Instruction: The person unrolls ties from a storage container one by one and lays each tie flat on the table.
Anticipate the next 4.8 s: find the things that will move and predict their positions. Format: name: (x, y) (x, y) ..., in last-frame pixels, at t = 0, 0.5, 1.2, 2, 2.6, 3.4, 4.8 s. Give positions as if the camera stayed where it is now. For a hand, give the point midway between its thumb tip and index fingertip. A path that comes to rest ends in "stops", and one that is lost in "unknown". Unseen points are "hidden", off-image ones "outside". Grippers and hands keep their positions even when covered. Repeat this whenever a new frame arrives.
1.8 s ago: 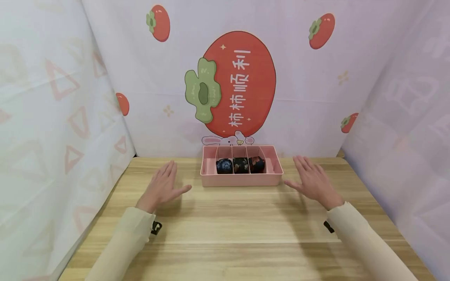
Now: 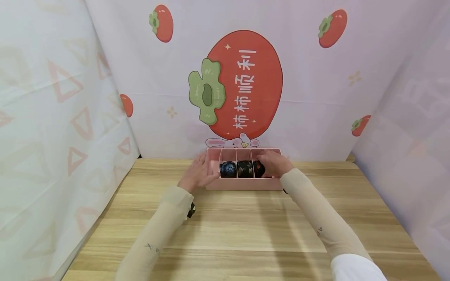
dark tie with red flowers: (259, 169) (258, 169) (259, 169) (260, 166) (260, 160) (259, 161) (252, 206)
right hand: (260, 173) (262, 173) (261, 175) (260, 170) (263, 166) (263, 166) (253, 212)

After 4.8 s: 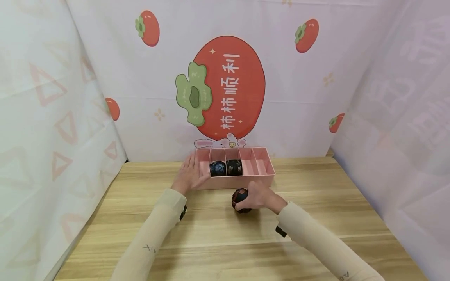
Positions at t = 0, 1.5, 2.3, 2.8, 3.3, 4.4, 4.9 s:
dark tie with red flowers: (241, 200) (243, 205) (249, 204) (248, 205) (243, 208) (250, 207) (252, 206)
left hand: (203, 165) (221, 195) (231, 214) (227, 212) stops
right hand: (242, 207) (251, 208) (257, 200) (248, 196) (241, 201) (259, 200) (270, 198)

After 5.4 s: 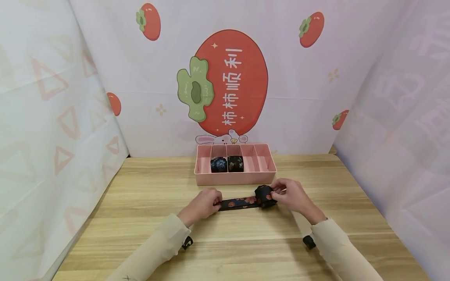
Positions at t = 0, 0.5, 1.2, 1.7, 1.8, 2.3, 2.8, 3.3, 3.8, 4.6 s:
dark tie with red flowers: (250, 201) (246, 202) (244, 202) (245, 202) (246, 202) (243, 201) (242, 201) (240, 202) (238, 203) (234, 204)
left hand: (220, 207) (218, 207) (217, 206) (215, 206) (214, 206) (208, 207) (207, 207) (203, 206) (198, 206) (191, 207)
right hand: (272, 193) (257, 191) (258, 195) (265, 193) (266, 193) (273, 193) (264, 190) (264, 193) stops

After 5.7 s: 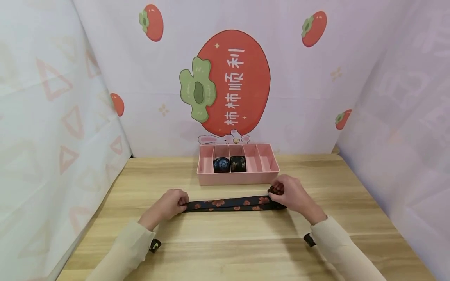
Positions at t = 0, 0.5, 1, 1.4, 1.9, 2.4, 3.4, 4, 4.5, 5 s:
left hand: (186, 208) (185, 208) (183, 209) (179, 209) (178, 210) (175, 210) (171, 211) (168, 211) (163, 212) (163, 212)
right hand: (272, 193) (271, 196) (278, 194) (281, 193) (273, 194) (280, 194) (277, 196) (284, 195) (291, 193) (282, 192)

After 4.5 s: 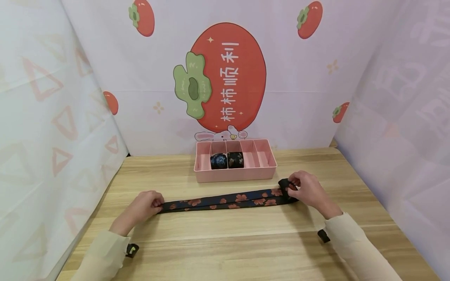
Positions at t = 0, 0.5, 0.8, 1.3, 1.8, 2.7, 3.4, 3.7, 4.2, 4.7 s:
left hand: (161, 210) (161, 210) (160, 210) (157, 211) (156, 211) (148, 211) (143, 211) (139, 211) stops
right hand: (289, 188) (280, 188) (281, 190) (292, 187) (287, 187) (299, 187) (295, 189) (300, 187) (298, 185) (305, 186)

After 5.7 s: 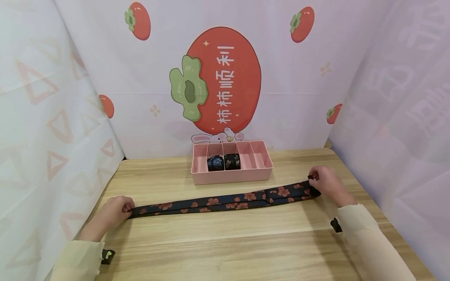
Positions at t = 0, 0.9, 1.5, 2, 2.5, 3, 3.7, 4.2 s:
dark tie with red flowers: (225, 203) (227, 203) (228, 202) (230, 194) (232, 191) stops
left hand: (130, 213) (129, 213) (131, 210) (135, 202) (136, 200) (148, 189) (200, 157) (204, 158)
right hand: (311, 181) (327, 187) (309, 191) (308, 186) (308, 184) (291, 167) (237, 158) (230, 165)

